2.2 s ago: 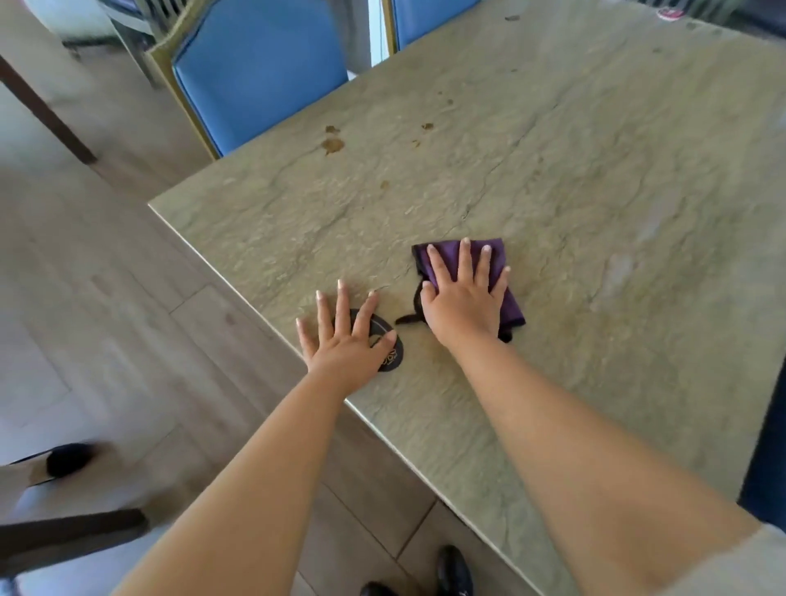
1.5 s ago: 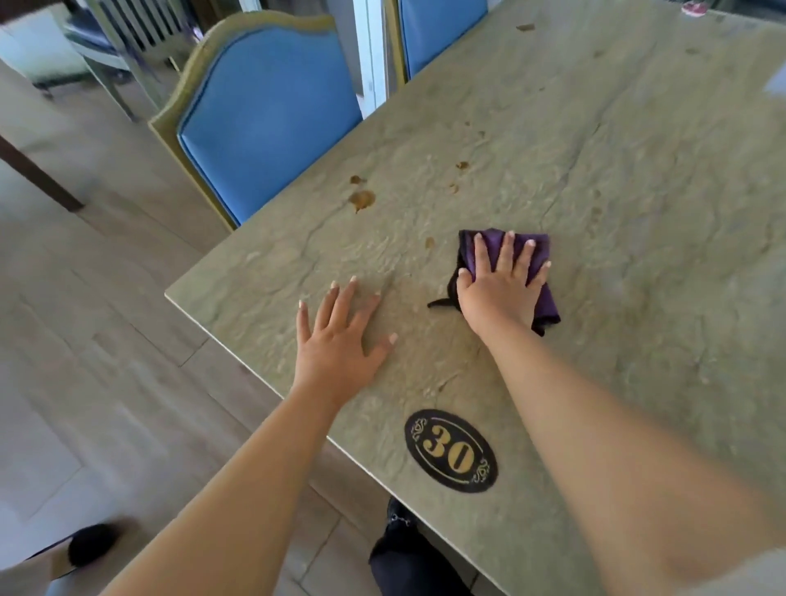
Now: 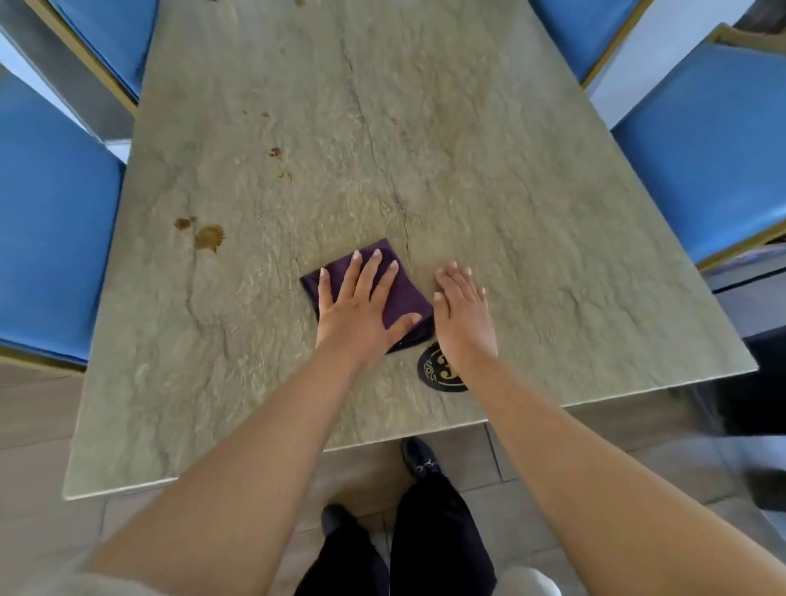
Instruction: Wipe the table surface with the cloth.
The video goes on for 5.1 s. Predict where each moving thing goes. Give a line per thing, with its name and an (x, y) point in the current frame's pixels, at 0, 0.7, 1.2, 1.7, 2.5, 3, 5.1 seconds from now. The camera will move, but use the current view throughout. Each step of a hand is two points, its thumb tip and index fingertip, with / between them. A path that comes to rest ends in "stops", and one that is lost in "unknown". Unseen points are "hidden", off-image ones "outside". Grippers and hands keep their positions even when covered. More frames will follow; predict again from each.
purple cloth: (366, 295) (250, 382) (158, 365) (164, 318) (226, 298) (254, 354) (145, 339)
left hand: (418, 311)/(391, 259) (300, 398)/(280, 339) (216, 365)/(178, 319) (208, 327)/(184, 278) (250, 326)/(268, 278) (260, 398)/(295, 353) unknown
right hand: (441, 292)/(441, 268) (324, 332)/(325, 301) (272, 319)/(286, 276) (264, 307)/(280, 278) (320, 336)/(347, 312) (345, 351)/(361, 311) (100, 331)/(144, 301)

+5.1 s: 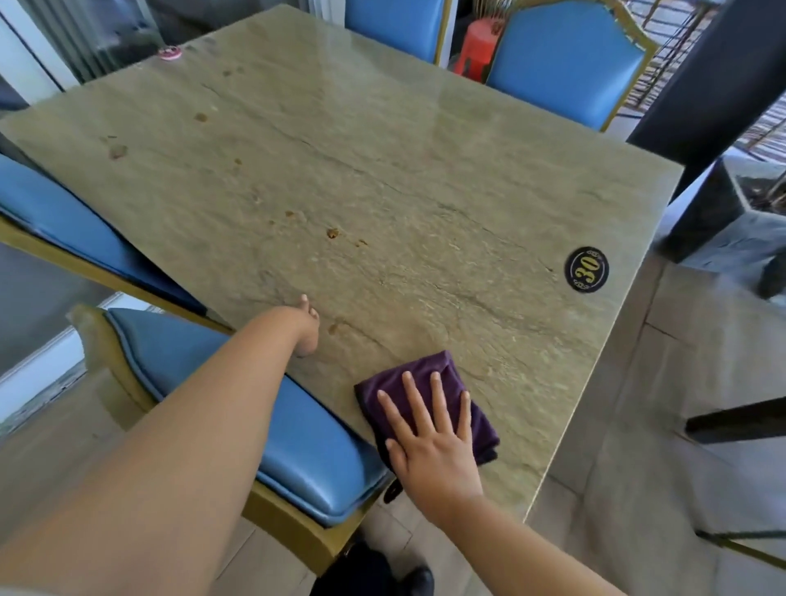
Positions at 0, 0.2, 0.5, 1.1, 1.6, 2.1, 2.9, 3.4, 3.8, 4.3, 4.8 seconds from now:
purple cloth: (425, 415) (381, 384) (388, 388) (284, 315) (332, 282) (349, 230) (248, 229) (293, 261) (221, 251) (242, 280) (279, 253)
right hand: (387, 441)/(386, 397) (357, 413)/(339, 377) (373, 406)/(363, 372) (282, 333)/(260, 304) (317, 282)/(333, 257) (336, 231)/(354, 208) (250, 247)/(241, 224) (284, 269)/(309, 240) (205, 279)/(223, 231) (213, 287)/(262, 254) (260, 256)/(292, 223)

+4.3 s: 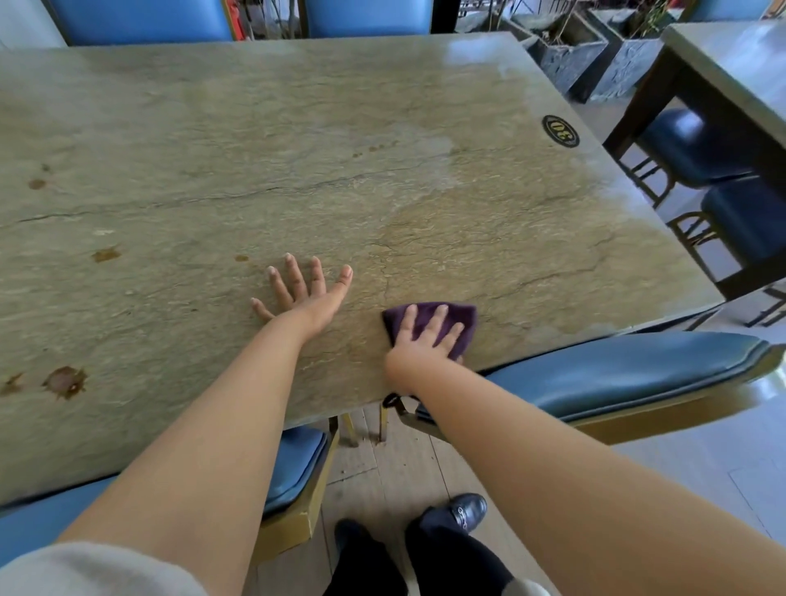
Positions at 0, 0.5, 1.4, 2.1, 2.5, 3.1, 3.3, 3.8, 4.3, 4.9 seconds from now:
purple cloth: (429, 335) (419, 289) (360, 194) (401, 194) (422, 141) (316, 152) (271, 138) (290, 214) (281, 271) (278, 313)
left hand: (356, 272)/(320, 260) (338, 273)/(318, 262) (320, 227)/(308, 202) (437, 199)/(420, 186) (448, 149)/(444, 126) (335, 156)/(331, 138) (297, 140)/(285, 125) (307, 220)/(308, 201) (295, 285)/(305, 260) (290, 334)/(310, 307)
right hand: (410, 368)/(412, 303) (405, 308)/(394, 258) (353, 218)/(328, 193) (468, 193)/(465, 176) (475, 194)/(479, 163) (407, 183)/(423, 159) (407, 187)/(418, 157) (391, 191)/(393, 171) (356, 244)/(354, 208) (352, 255)/(348, 228)

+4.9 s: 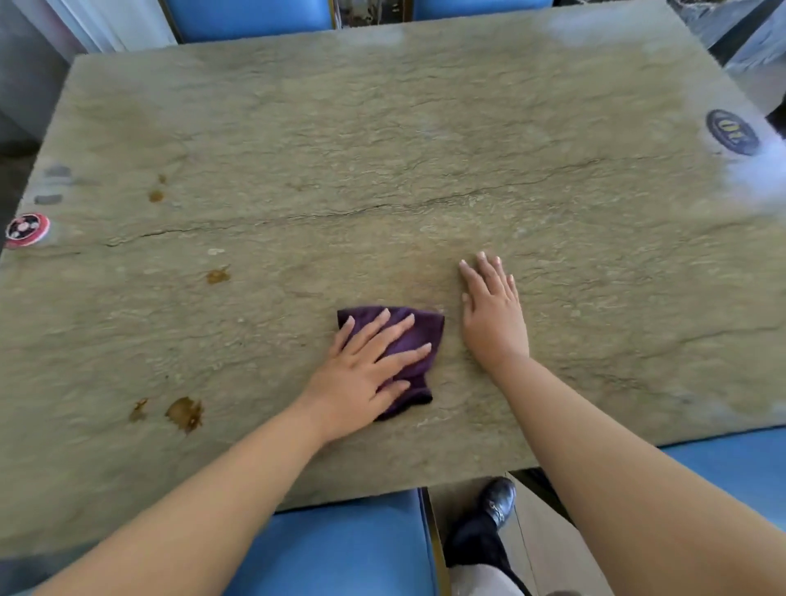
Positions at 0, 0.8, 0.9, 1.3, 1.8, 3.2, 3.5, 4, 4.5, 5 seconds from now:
purple cloth: (391, 358) (404, 358) (406, 314) (475, 403) (559, 389) (320, 267) (289, 257) (248, 180) (194, 194) (160, 164)
left hand: (404, 385)/(424, 352) (406, 381)/(434, 353) (430, 331)/(439, 295) (486, 413)/(508, 372) (357, 357)/(347, 311) (177, 304)/(172, 265) (195, 247)/(194, 214) (188, 245)/(191, 212) (83, 253)/(78, 224) (93, 259)/(70, 223)
right hand: (470, 291)/(466, 258) (532, 349)/(552, 313) (533, 349)/(553, 312) (552, 368)/(557, 336) (522, 382)/(551, 345) (281, 262)/(311, 231) (264, 251)/(287, 218) (219, 178)/(225, 151) (166, 200)/(178, 167) (128, 163)/(138, 139)

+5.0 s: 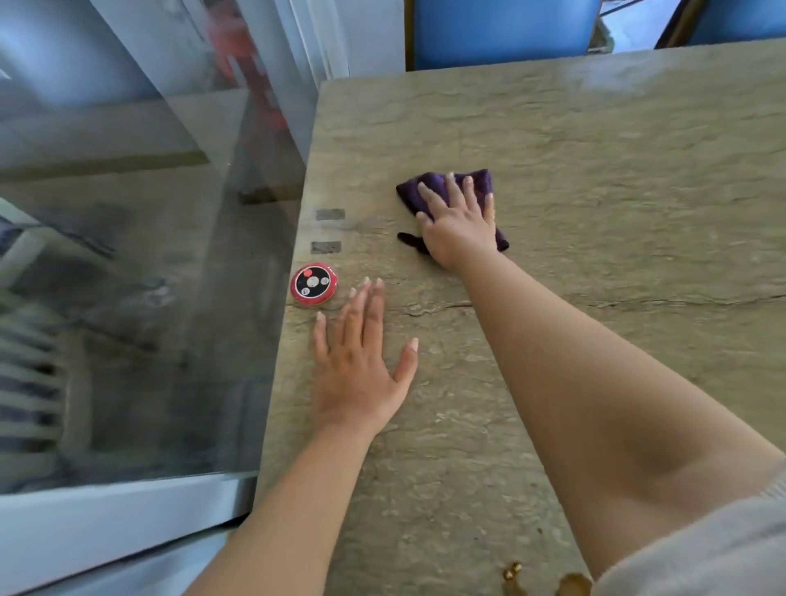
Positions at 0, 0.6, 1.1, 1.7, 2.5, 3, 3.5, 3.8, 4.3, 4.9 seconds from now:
purple cloth: (451, 213) (401, 242) (450, 444) (448, 402) (391, 344) (411, 380) (458, 541) (423, 478) (467, 361) (522, 301)
left hand: (409, 337)/(374, 286) (363, 379)/(340, 327) (365, 393)/(349, 338) (372, 418)/(356, 360) (344, 571)/(315, 508) (324, 573)/(317, 542) (400, 536)/(379, 491) (463, 473)/(423, 412) (500, 372)/(507, 321) (540, 314)/(558, 273)
right hand: (422, 211)/(425, 182) (384, 257)/(366, 223) (471, 433)/(422, 432) (453, 430)/(401, 407) (370, 362)/(351, 314) (410, 396)/(363, 370) (476, 495)/(444, 527) (651, 396)/(648, 350) (649, 394)/(652, 344) (687, 383)/(677, 340)

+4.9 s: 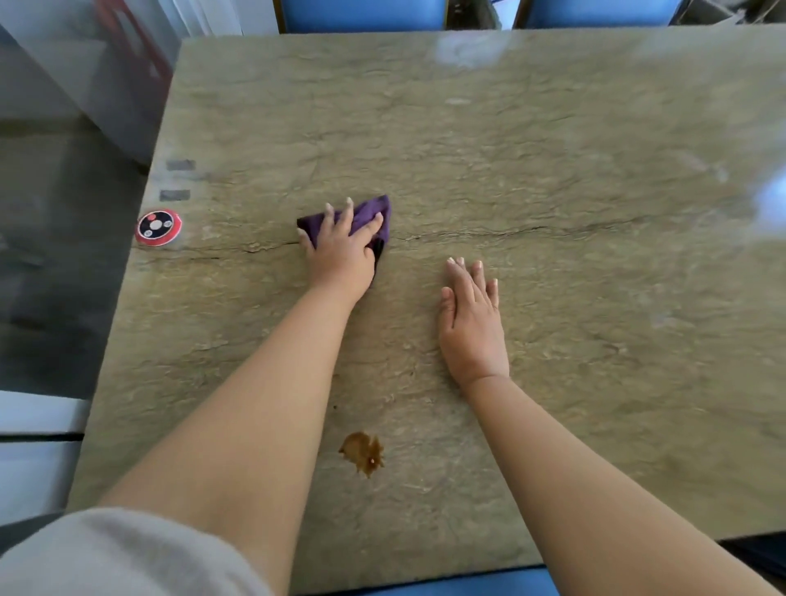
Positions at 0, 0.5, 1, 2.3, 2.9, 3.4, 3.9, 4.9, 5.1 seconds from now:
purple cloth: (348, 237) (334, 297) (436, 386) (417, 369) (248, 421) (155, 399) (131, 484) (276, 532) (375, 463)
left hand: (361, 248)/(377, 214) (330, 318)/(360, 285) (418, 415)/(461, 389) (331, 369)/(322, 332) (176, 486)/(138, 446) (151, 499)/(96, 460) (19, 533)/(67, 474) (206, 447)/(218, 411) (289, 440)/(272, 403)
right hand: (449, 288)/(452, 260) (475, 319)/(460, 286) (518, 352)/(507, 308) (383, 378)/(401, 324) (258, 438)/(222, 404) (159, 433)/(118, 395) (152, 511)/(86, 502) (306, 543)/(243, 561) (401, 472)/(357, 479)

